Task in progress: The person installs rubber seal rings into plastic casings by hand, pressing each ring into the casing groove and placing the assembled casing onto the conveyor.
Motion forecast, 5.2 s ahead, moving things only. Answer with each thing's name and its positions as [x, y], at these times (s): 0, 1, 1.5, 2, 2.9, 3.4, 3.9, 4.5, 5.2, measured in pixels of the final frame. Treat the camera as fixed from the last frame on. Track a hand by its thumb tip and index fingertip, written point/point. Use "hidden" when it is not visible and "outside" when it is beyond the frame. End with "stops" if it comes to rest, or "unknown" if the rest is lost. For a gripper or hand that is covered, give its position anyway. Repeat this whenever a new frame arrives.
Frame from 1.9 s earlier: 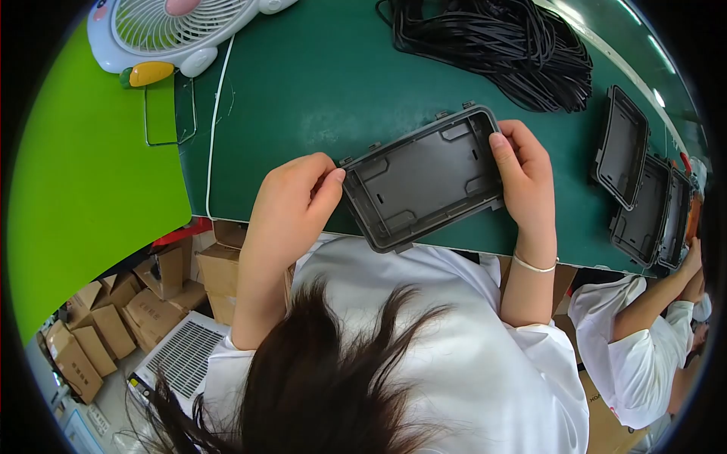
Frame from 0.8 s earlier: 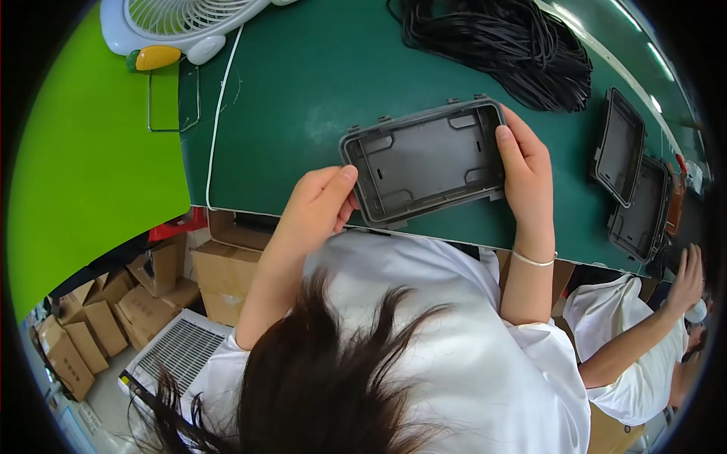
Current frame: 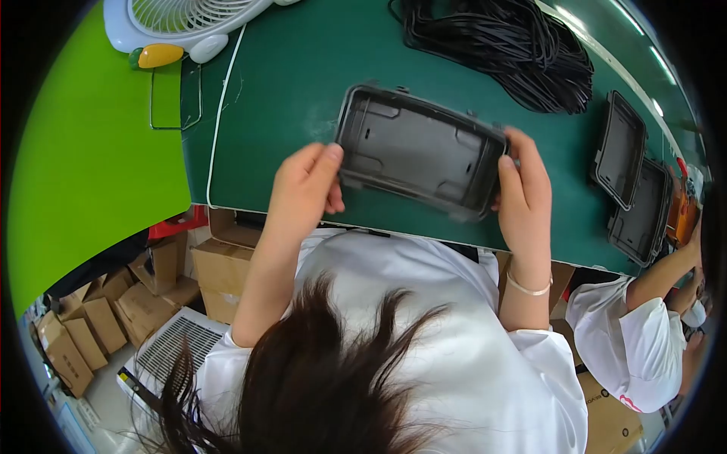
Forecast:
dark grey plastic casing: [420, 151] [415, 160] [415, 160] [414, 157] [413, 154] [412, 147] [413, 134] [413, 117] [413, 115]
left hand: [337, 147]/[336, 177] [355, 97]/[351, 126] [355, 91]/[345, 118] [353, 88]/[350, 117] [369, 120]/[356, 164] [370, 132]/[359, 166] [373, 123]/[359, 157] [379, 138]/[364, 171] [381, 145]/[359, 174]
right hand: [505, 161]/[498, 140] [445, 77]/[432, 82] [444, 84]/[428, 83] [452, 83]/[434, 75] [453, 104]/[452, 116] [454, 107]/[446, 103] [455, 108]/[437, 110] [463, 116]/[444, 122] [461, 153]/[462, 165]

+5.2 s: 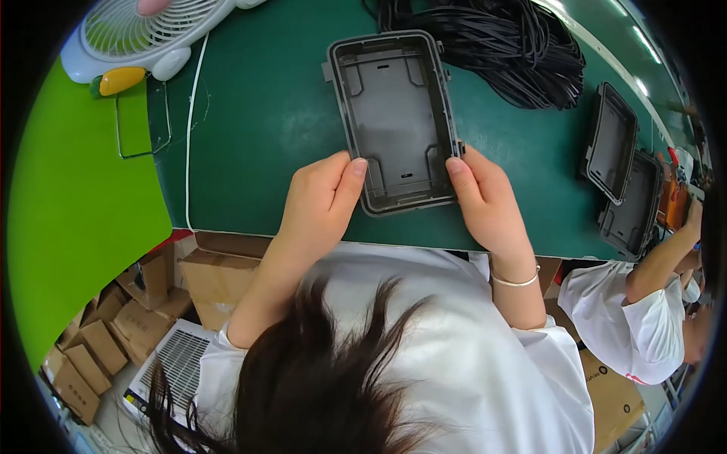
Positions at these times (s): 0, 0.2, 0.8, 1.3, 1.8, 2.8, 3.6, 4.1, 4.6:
dark grey plastic casing: [393, 124] [394, 122] [396, 122] [518, 282] hidden hidden hidden hidden hidden
small bunch of black rubber seal rings: hidden hidden hidden hidden hidden hidden outside [318, 89] [311, 76]
left hand: [360, 159]/[340, 190] [362, 161]/[340, 189] [365, 187]/[355, 163] [422, 261]/[416, 253] [422, 187]/[416, 187] [339, 142]/[339, 139] outside [280, 67]/[275, 43] [264, 111]/[254, 68]
right hand: [447, 162]/[448, 173] [453, 157]/[444, 162] [434, 177]/[452, 122] [550, 296]/[543, 268] [485, 250]/[480, 250] [517, 20]/[537, 8] unknown

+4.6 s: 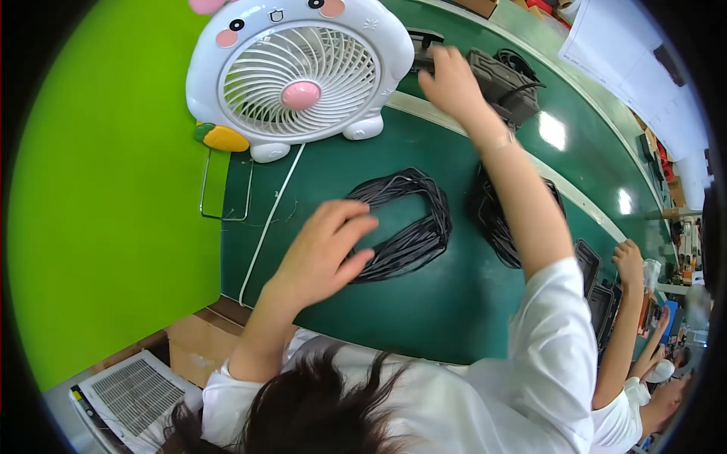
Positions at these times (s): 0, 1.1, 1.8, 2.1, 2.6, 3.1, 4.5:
dark grey plastic casing: [423, 51] [398, 332] [400, 322] [403, 329] stops
small bunch of black rubber seal rings: [392, 225] [392, 225] [392, 225] [383, 226] [381, 216] [378, 208] [384, 214]
left hand: [365, 256]/[371, 224] [388, 365]/[383, 351] [415, 355]/[425, 336] [410, 337]/[423, 306] [330, 210]/[326, 192] [330, 204]/[321, 176] [363, 247]/[365, 238]
right hand: [425, 72]/[432, 50] [428, 368]/[424, 352] [493, 351]/[481, 338] [427, 189]/[435, 165] [430, 180]/[431, 166] [425, 181]/[422, 160] [476, 180]/[478, 176]

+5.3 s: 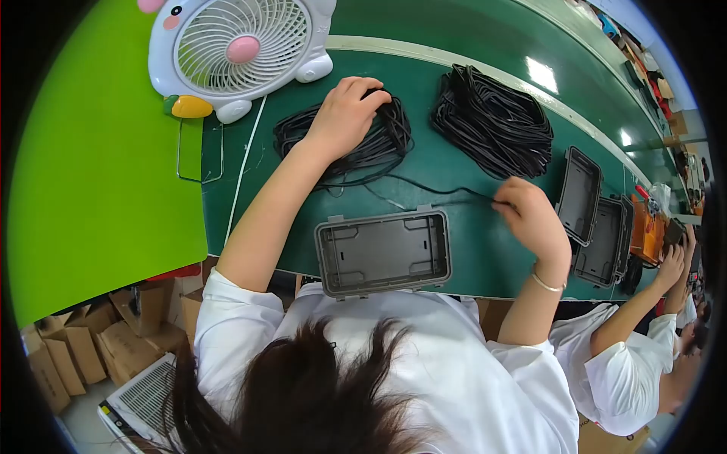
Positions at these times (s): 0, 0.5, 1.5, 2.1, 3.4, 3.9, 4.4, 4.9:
dark grey plastic casing: [383, 252] [383, 252] [383, 254] [384, 250] [384, 248] [388, 248] [422, 242] [424, 243]
single black rubber seal ring: [437, 193] [485, 178] [384, 249] [379, 249] [383, 247] [388, 246] [424, 241] [424, 241]
left hand: [369, 113]/[385, 98] [467, 189]/[481, 152] [317, 279]/[313, 286] [322, 284]/[316, 305] [322, 274]/[318, 292] [328, 238]/[327, 211] [359, 242]/[357, 233] [361, 245]/[356, 238]
right hand: [504, 206]/[501, 203] [503, 176]/[504, 171] [448, 213]/[449, 208] [439, 205]/[432, 205] [447, 211]/[432, 205] [443, 258]/[453, 233] [487, 237]/[497, 215] [489, 238]/[494, 241]

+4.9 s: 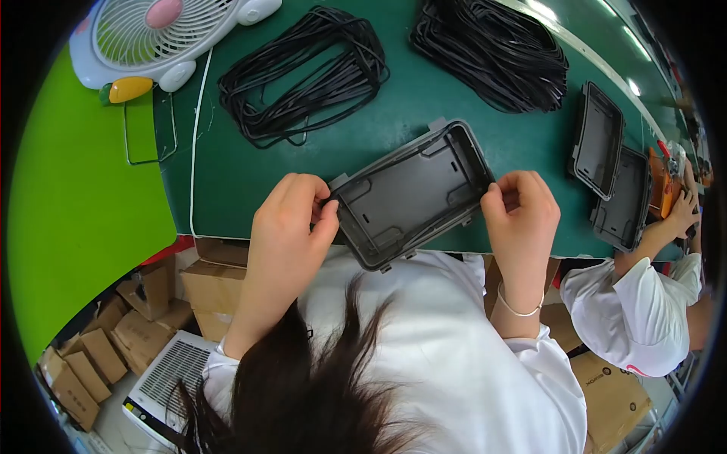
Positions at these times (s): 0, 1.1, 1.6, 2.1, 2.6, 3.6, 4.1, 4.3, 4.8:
left hand: [329, 204]/[320, 197] [328, 202]/[321, 200] [321, 187]/[315, 185] [340, 203]/[316, 210] [342, 205]/[317, 214] [344, 202]/[317, 214] [341, 199]/[319, 210] [323, 189]/[313, 205] [323, 187]/[315, 187]
right hand: [496, 187]/[503, 191] [496, 186]/[502, 188] [490, 184]/[493, 177] [468, 128]/[470, 118] [465, 119]/[471, 116] [462, 115]/[461, 105] [460, 112]/[449, 115] stops

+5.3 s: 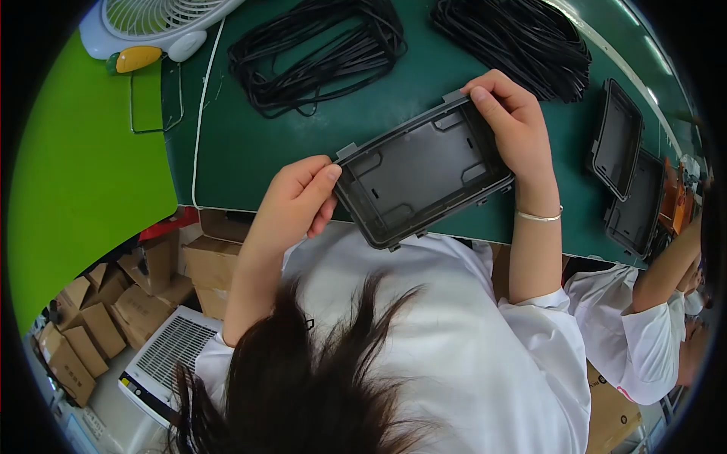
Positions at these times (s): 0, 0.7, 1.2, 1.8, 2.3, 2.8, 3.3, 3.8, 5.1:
dark grey plastic casing: [423, 171] [431, 164] [420, 162] [444, 130] [445, 146] [449, 141] [451, 136] [456, 139] [451, 142]
single black rubber seal ring: [423, 171] [431, 164] [420, 162] [444, 130] [445, 146] [449, 141] [451, 136] [456, 139] [451, 142]
left hand: [336, 167]/[326, 197] [358, 152]/[354, 140] [345, 168]/[340, 202] [353, 147]/[354, 125] [391, 66]/[397, 93] [407, 62]/[388, 92] [413, 65]/[391, 91] [419, 67]/[394, 93] [414, 94]/[403, 135]
right hand: [473, 88]/[465, 95] [518, 161]/[504, 153] [502, 127]/[495, 131] [509, 152]/[518, 123] [501, 89]/[489, 78] [495, 70]/[476, 64] [505, 73]/[479, 71] [505, 78]/[481, 78] [504, 89]/[481, 101]

